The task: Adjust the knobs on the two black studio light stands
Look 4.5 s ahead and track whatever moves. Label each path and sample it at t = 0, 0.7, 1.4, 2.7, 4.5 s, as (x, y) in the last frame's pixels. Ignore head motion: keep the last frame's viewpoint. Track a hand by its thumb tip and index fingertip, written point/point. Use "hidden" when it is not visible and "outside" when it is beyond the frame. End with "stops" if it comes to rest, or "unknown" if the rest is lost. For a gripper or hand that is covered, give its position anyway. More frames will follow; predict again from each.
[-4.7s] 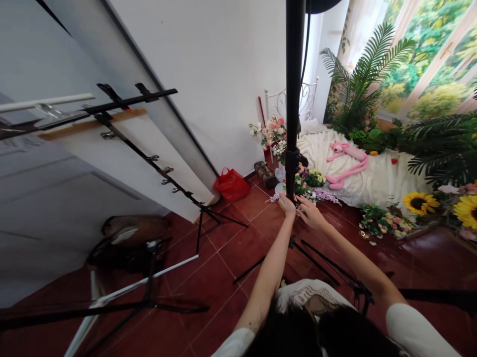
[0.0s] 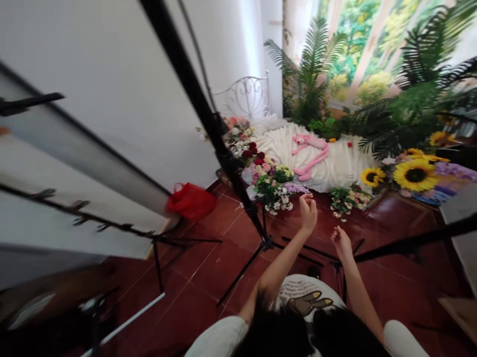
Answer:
black light stand with red-striped lamp: (458, 228) (458, 228) outside outside outside
left hand: (312, 200)/(310, 197) (430, 212)/(443, 231) (431, 231)/(430, 245) (435, 234)/(428, 244) unknown
right hand: (337, 227)/(335, 230) (408, 251)/(405, 251) (423, 257)/(427, 267) (458, 252)/(455, 251) (464, 200)/outside

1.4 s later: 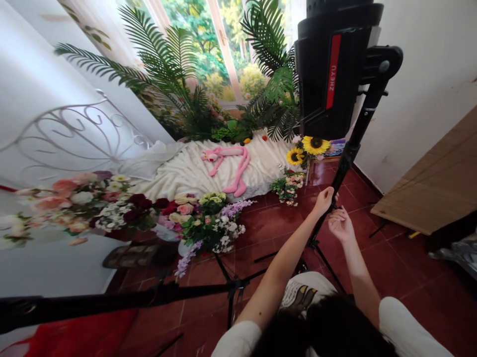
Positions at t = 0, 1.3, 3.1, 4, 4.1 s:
black light stand with red-striped lamp: (350, 153) (348, 155) (347, 162) (335, 185) (335, 186)
right hand: (339, 208)/(343, 214) (350, 193)/(350, 191) (332, 156)/(346, 141) (329, 195)/(340, 185) (333, 202)/(338, 197)

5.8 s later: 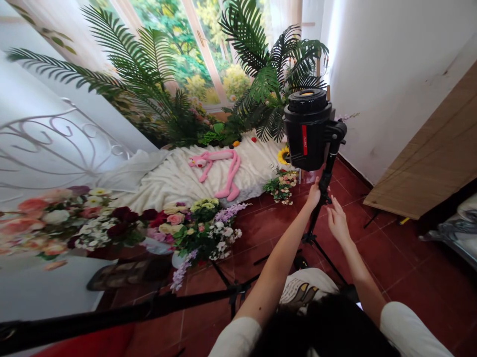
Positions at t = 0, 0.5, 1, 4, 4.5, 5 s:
black light stand with round dome lamp: (48, 330) (48, 330) (48, 330) outside outside outside
black light stand with red-striped lamp: (325, 180) (325, 181) (325, 180) (316, 208) stops
left hand: (317, 177)/(328, 186) (318, 176)/(329, 186) (316, 193)/(319, 191) unknown
right hand: (328, 209)/(321, 207) (332, 205)/(326, 202) (326, 210)/(326, 202) (149, 286)/(161, 287) (150, 283)/(157, 289) (159, 278)/(158, 282)

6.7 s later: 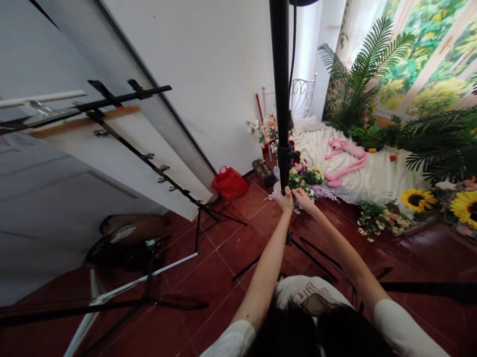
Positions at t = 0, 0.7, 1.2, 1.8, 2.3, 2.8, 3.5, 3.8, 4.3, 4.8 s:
black light stand with round dome lamp: (284, 157) (285, 157) (287, 158) (290, 174) (289, 185) stops
left hand: (284, 185)/(289, 191) (285, 184)/(290, 189) (285, 187)/(290, 190) (278, 190)/(288, 192) (278, 194)/(286, 194) (276, 195)/(287, 197) unknown
right hand: (292, 189)/(293, 193) (293, 186)/(292, 178) (274, 164)/(283, 155) (277, 185)/(280, 185) (278, 194)/(280, 191) (293, 205)/(294, 190) (293, 203)/(292, 193) (294, 194)/(291, 190) (292, 190)/(292, 188) (290, 189)/(291, 188)

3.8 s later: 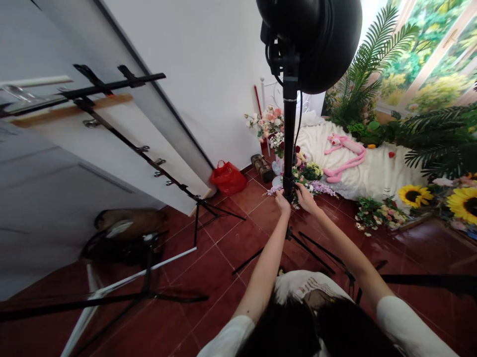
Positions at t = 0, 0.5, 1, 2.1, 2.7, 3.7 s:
right hand: (296, 189)/(292, 185) (293, 185)/(294, 183) (292, 185)/(293, 184) (297, 187)/(288, 193) (299, 183)/(293, 189) (375, 242)/(374, 239)

